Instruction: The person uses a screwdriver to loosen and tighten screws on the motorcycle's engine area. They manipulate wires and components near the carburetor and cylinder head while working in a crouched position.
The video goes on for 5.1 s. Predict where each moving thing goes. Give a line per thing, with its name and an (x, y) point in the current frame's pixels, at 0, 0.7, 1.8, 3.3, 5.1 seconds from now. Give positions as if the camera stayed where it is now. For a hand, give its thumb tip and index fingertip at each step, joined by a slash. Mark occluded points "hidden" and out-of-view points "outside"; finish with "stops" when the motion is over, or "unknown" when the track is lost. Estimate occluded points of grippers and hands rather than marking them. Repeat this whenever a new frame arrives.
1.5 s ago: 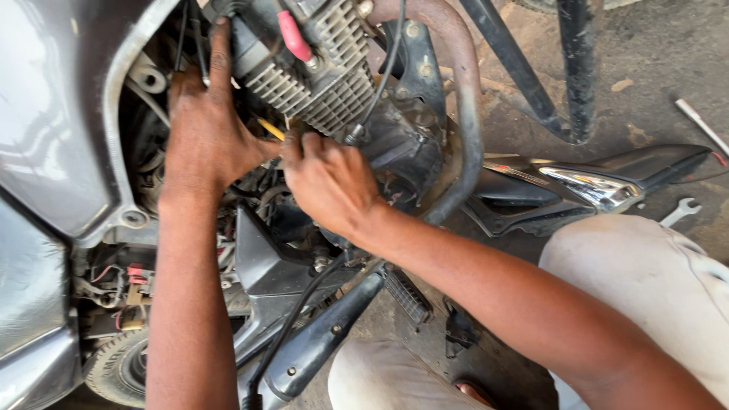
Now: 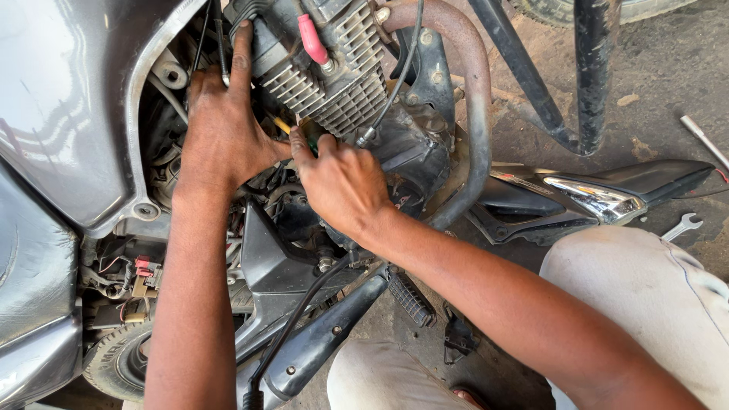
yellow and green screwdriver: (288, 131) (295, 131) (290, 121) (325, 121) (578, 269)
left hand: (305, 134)/(238, 21) (297, 142)/(220, 20) (281, 137)/(195, 9) (294, 140)/(223, 36) unknown
right hand: (319, 153)/(303, 124) (316, 149)/(308, 128) (285, 142)/(291, 122) (319, 113)/(318, 116) (548, 277)/(534, 267)

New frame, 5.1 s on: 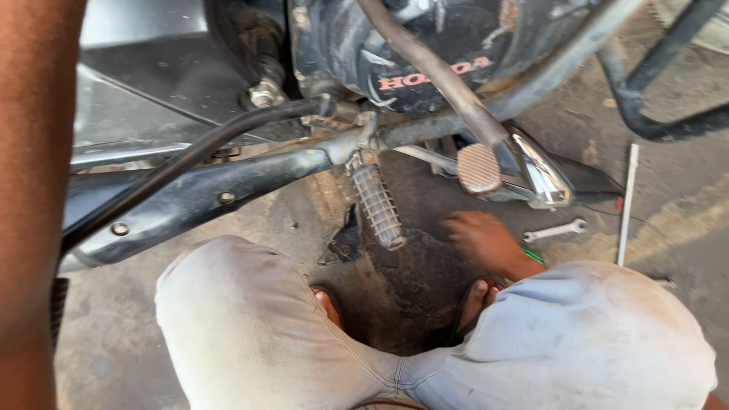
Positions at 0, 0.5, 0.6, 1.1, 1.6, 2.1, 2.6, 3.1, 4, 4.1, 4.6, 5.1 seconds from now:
small dark plastic cover: (344, 239) (369, 253) (377, 247) (415, 223) (535, 148) hidden hidden hidden outside outside outside outside
right hand: (463, 236)/(455, 222) (408, 246)/(402, 240) (407, 235)/(402, 229) (588, 236)/(584, 227) outside unknown

